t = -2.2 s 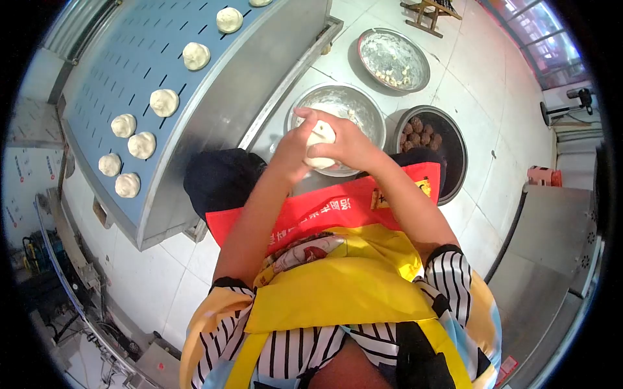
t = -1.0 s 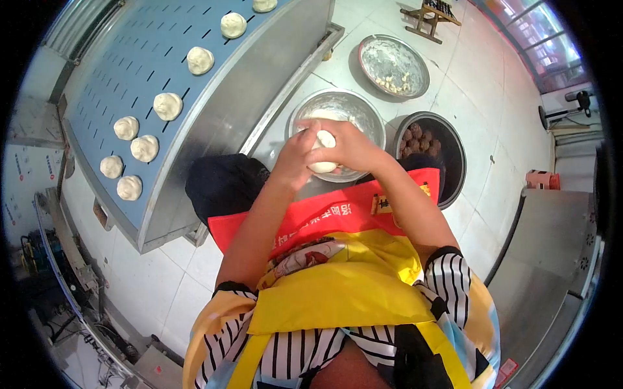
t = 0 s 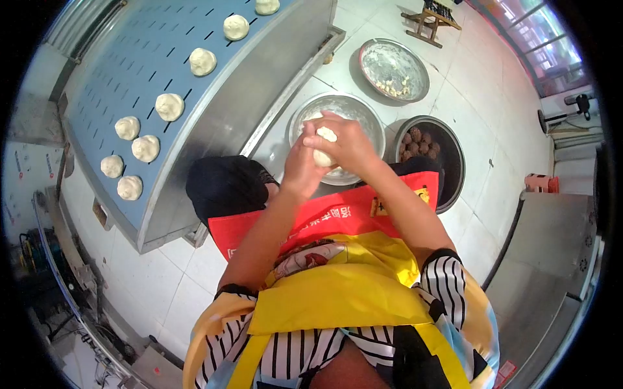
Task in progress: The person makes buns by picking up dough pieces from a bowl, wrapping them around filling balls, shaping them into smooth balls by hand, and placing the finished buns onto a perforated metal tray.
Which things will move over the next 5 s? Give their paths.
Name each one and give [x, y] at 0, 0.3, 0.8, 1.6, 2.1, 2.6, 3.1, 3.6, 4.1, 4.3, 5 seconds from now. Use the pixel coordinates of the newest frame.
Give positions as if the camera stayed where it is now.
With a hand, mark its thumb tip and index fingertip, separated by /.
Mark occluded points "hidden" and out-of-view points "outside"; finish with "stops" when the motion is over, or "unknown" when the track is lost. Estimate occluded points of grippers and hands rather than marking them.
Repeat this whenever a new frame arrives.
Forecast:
white dough bun: [324, 147] [325, 148] [317, 143] [318, 142] [327, 136] [325, 141] [344, 130] [332, 138] [323, 137] [322, 136] [314, 141]
left hand: [305, 123]/[324, 122] [305, 124]/[323, 124] [296, 121]/[315, 125] [285, 119]/[325, 120] [326, 150]/[343, 144] [295, 122]/[336, 130] [308, 110]/[346, 115] [303, 107]/[343, 117] [290, 108]/[333, 118] [291, 109]/[334, 115] [285, 111]/[323, 115]
right hand: [307, 148]/[307, 124] [306, 145]/[307, 129] [307, 149]/[315, 107] [331, 133]/[338, 125] [344, 117]/[346, 128] [349, 132]/[343, 106] [323, 153]/[339, 111] [317, 160]/[325, 117] [305, 154]/[317, 116] [307, 152]/[317, 116] [297, 155]/[306, 118]

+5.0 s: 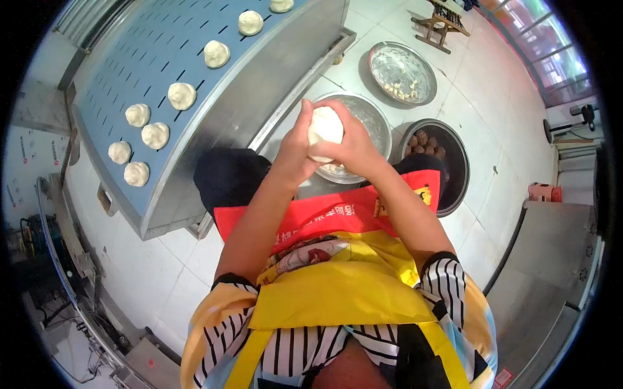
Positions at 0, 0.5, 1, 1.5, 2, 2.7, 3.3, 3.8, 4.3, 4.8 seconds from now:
white dough bun: [325, 132] [309, 135] [290, 135] [280, 141] [239, 117] [161, 83] [163, 84] [157, 81] [161, 82] [162, 77]
left hand: [298, 102]/[335, 109] [282, 107]/[316, 109] [250, 113]/[289, 109] [242, 113]/[281, 107] [205, 106]/[235, 93] [160, 159]/[152, 159] [160, 159]/[151, 157] [160, 160]/[152, 160] [160, 158]/[152, 157] [151, 151]/[150, 147]
right hand: [308, 144]/[318, 110] [291, 151]/[298, 109] [282, 156]/[278, 106] [282, 157]/[262, 125] [230, 140]/[213, 106] [164, 85]/[151, 85] [167, 86]/[155, 86] [162, 85]/[142, 75] [154, 92]/[149, 73] [291, 43]/[297, 34]

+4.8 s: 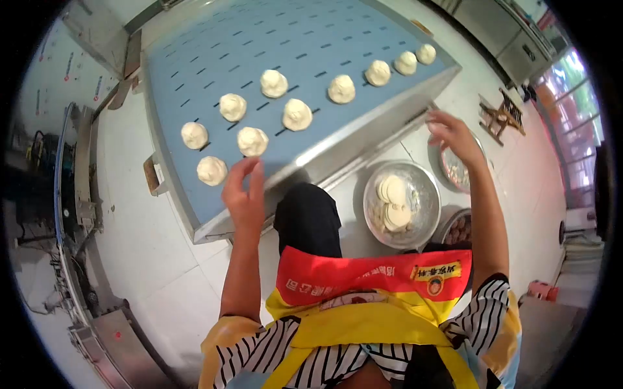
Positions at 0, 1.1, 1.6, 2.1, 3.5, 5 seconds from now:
white dough wrapper: [394, 190] [392, 186] [405, 183] [454, 187] [436, 198] [417, 234]
brown filling ball: hidden hidden hidden hidden [452, 248] [421, 228]
left hand: [263, 165]/[259, 159] [415, 153]/[413, 151] [416, 153]/[412, 148] [441, 160]/[454, 169] [439, 177]/[442, 185] [426, 228]/[427, 216]
right hand: [429, 126]/[428, 114] [402, 184]/[399, 178] [413, 191]/[415, 189] [473, 179]/[469, 173] [454, 243]/[452, 245] [432, 214]/[433, 215]

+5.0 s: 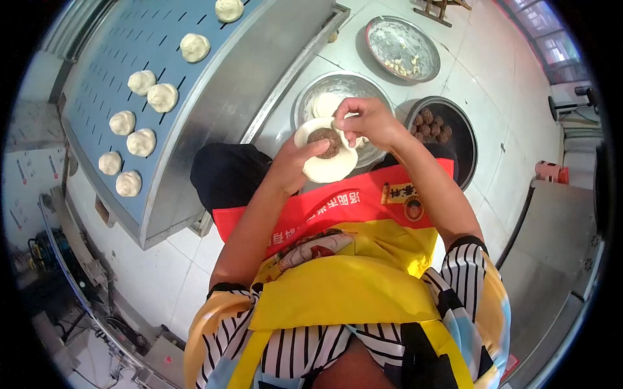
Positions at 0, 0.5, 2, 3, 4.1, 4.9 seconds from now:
left hand: [326, 141]/[331, 126] [326, 138]/[325, 124] [316, 137]/[317, 123] [317, 137]/[319, 126] [317, 142]/[318, 133] [320, 142]/[322, 129]
right hand: [336, 121]/[340, 121] [338, 124]/[340, 123] [330, 138]/[333, 134] [328, 141]/[328, 133] stops

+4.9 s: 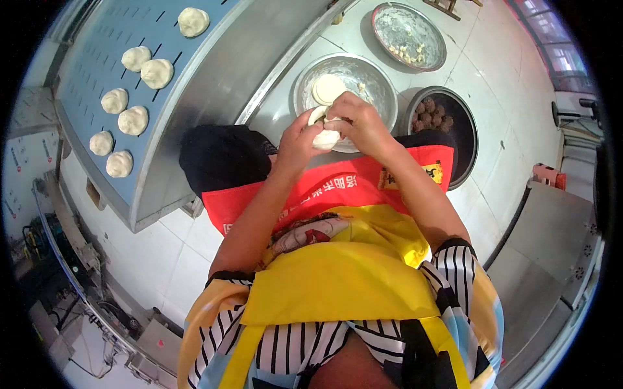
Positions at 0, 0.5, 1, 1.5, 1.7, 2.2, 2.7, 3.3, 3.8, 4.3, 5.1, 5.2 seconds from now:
white dough wrapper: [324, 129] [325, 118] [315, 128] [313, 132] [310, 122] [318, 124] [324, 128] [332, 125] stops
left hand: [321, 122]/[323, 109] [309, 110]/[315, 98] [286, 101]/[316, 105] [306, 93]/[318, 106] [300, 85]/[318, 95] [299, 93]/[318, 103] [311, 88]/[327, 102] [305, 87]/[332, 93] [311, 86]/[333, 91] [299, 86]/[334, 87] [309, 91]/[329, 94] [310, 91]/[332, 93]
right hand: [328, 124]/[331, 118] [332, 112]/[335, 104] [318, 129]/[318, 120] [316, 136]/[314, 123] [317, 119]/[316, 107] [314, 123]/[314, 99] [307, 127]/[315, 100] [317, 120]/[313, 97] [320, 130]/[316, 103] [312, 119]/[315, 96] [308, 120]/[304, 109] [308, 118]/[307, 105]

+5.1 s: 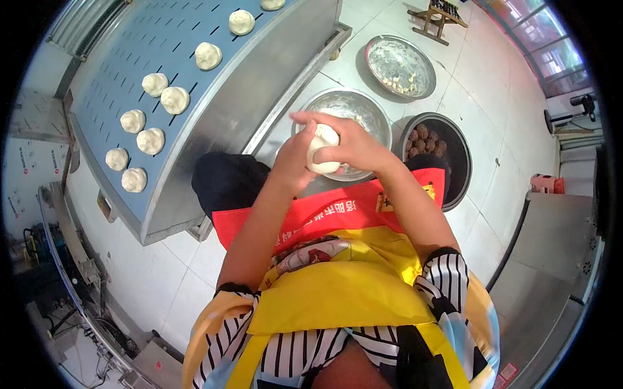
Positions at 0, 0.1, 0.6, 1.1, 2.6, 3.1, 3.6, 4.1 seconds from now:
white dough wrapper: [323, 149] [327, 147] [322, 148] [326, 144] [314, 137] [313, 131] [308, 120] [312, 130]
left hand: [308, 119]/[325, 123] [310, 119]/[328, 122] [305, 117]/[328, 123] [305, 117]/[322, 117] [287, 116]/[305, 115] [285, 122]/[317, 110] [319, 130]/[315, 105] [303, 120]/[308, 108]
right hand: [307, 142]/[305, 134] [308, 141]/[307, 132] [309, 147]/[305, 128] [310, 136]/[306, 125] [310, 136]/[324, 118] [326, 128]/[334, 119] [326, 101]/[330, 107] [343, 104]/[336, 104]

